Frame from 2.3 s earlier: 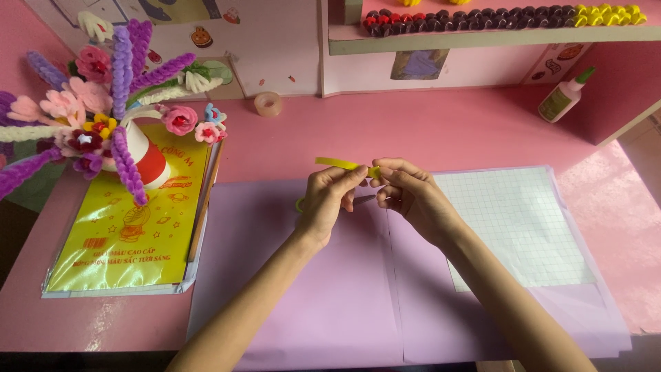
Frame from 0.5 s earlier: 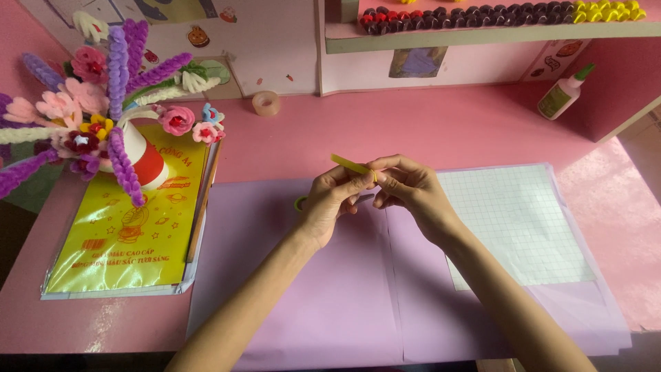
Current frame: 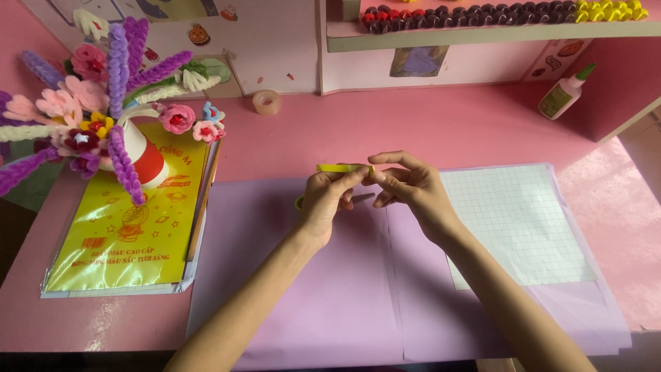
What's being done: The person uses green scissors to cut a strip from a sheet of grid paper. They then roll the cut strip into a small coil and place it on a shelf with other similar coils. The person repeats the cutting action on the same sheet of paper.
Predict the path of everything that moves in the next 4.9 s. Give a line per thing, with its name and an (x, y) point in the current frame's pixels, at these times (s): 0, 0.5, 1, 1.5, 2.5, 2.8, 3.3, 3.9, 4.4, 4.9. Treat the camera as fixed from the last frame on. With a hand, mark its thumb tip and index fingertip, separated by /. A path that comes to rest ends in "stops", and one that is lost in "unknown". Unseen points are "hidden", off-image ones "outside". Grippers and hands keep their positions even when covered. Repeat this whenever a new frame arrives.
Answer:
yellow paper strip folded into a small star: (354, 168) (356, 169) (358, 170) (362, 169) (367, 170) (369, 171) (370, 171) (360, 171) (367, 170) (370, 171)

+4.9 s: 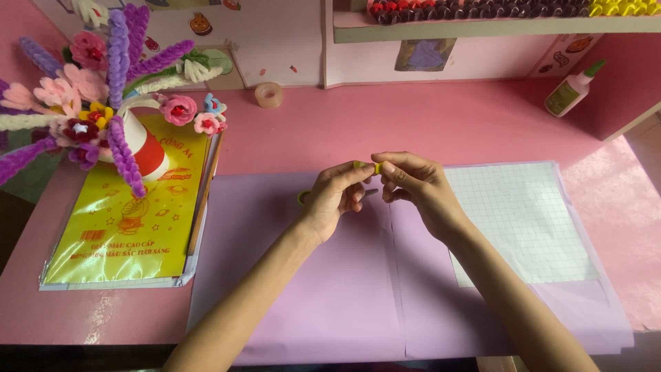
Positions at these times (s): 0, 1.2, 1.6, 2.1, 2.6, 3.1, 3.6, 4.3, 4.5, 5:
right hand: (387, 164)/(376, 158) (381, 166)/(374, 153) (384, 165)/(374, 153) (386, 167)/(378, 157) (383, 164)/(374, 162) (393, 163)/(384, 166) (385, 159)/(379, 153) (376, 175)/(374, 160) stops

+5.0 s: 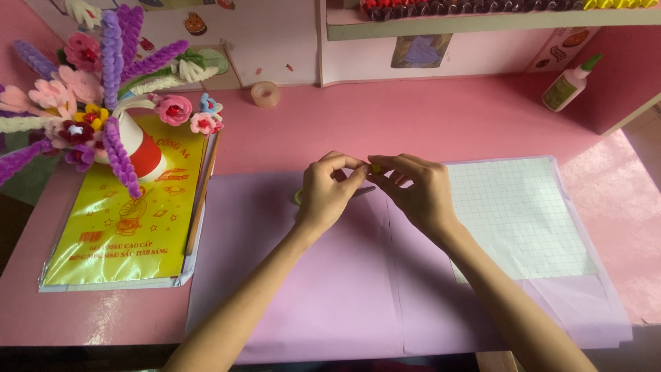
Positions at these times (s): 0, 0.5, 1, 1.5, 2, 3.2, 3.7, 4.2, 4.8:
yellow paper strip folded into a small star: (374, 168) (375, 171) (375, 170) (377, 169) (373, 171) (370, 184) (365, 190) (376, 170) (381, 166)
left hand: (366, 170)/(368, 169) (367, 172)/(369, 170) (366, 168)/(371, 168) (369, 170)/(372, 169) (367, 172)/(369, 170) (365, 184)/(368, 181) (364, 187)/(365, 183) (360, 156)/(361, 156) (374, 164)/(374, 166)
right hand: (375, 176)/(373, 161) (379, 175)/(375, 166) (376, 177)/(373, 163) (377, 176)/(375, 160) (376, 178)/(372, 166) (367, 187)/(366, 177) (361, 193)/(361, 184) (373, 177)/(376, 164) (373, 175)/(377, 159)

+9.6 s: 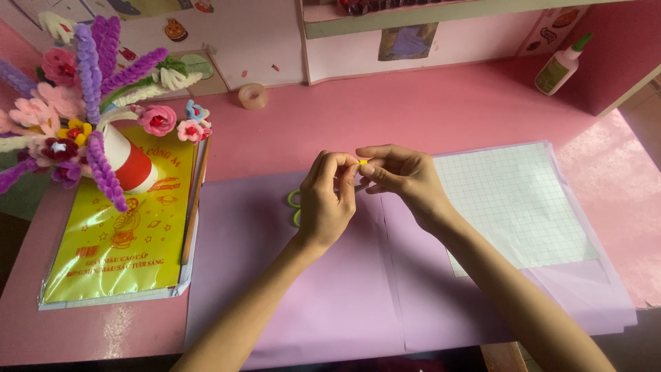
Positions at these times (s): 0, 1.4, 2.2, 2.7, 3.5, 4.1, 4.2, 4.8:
yellow paper strip folded into a small star: (362, 162) (360, 165) (377, 160) (399, 158) outside outside outside outside
left hand: (353, 163)/(354, 168) (350, 166)/(351, 171) (368, 159)/(367, 164) (384, 168)/(385, 164) (362, 171)/(365, 174) (373, 179)/(374, 180) (373, 179)/(374, 180) (380, 180)/(381, 183)
right hand: (361, 166)/(359, 152) (357, 169)/(356, 160) (374, 164)/(371, 155) (399, 162)/(396, 161) outside outside outside outside

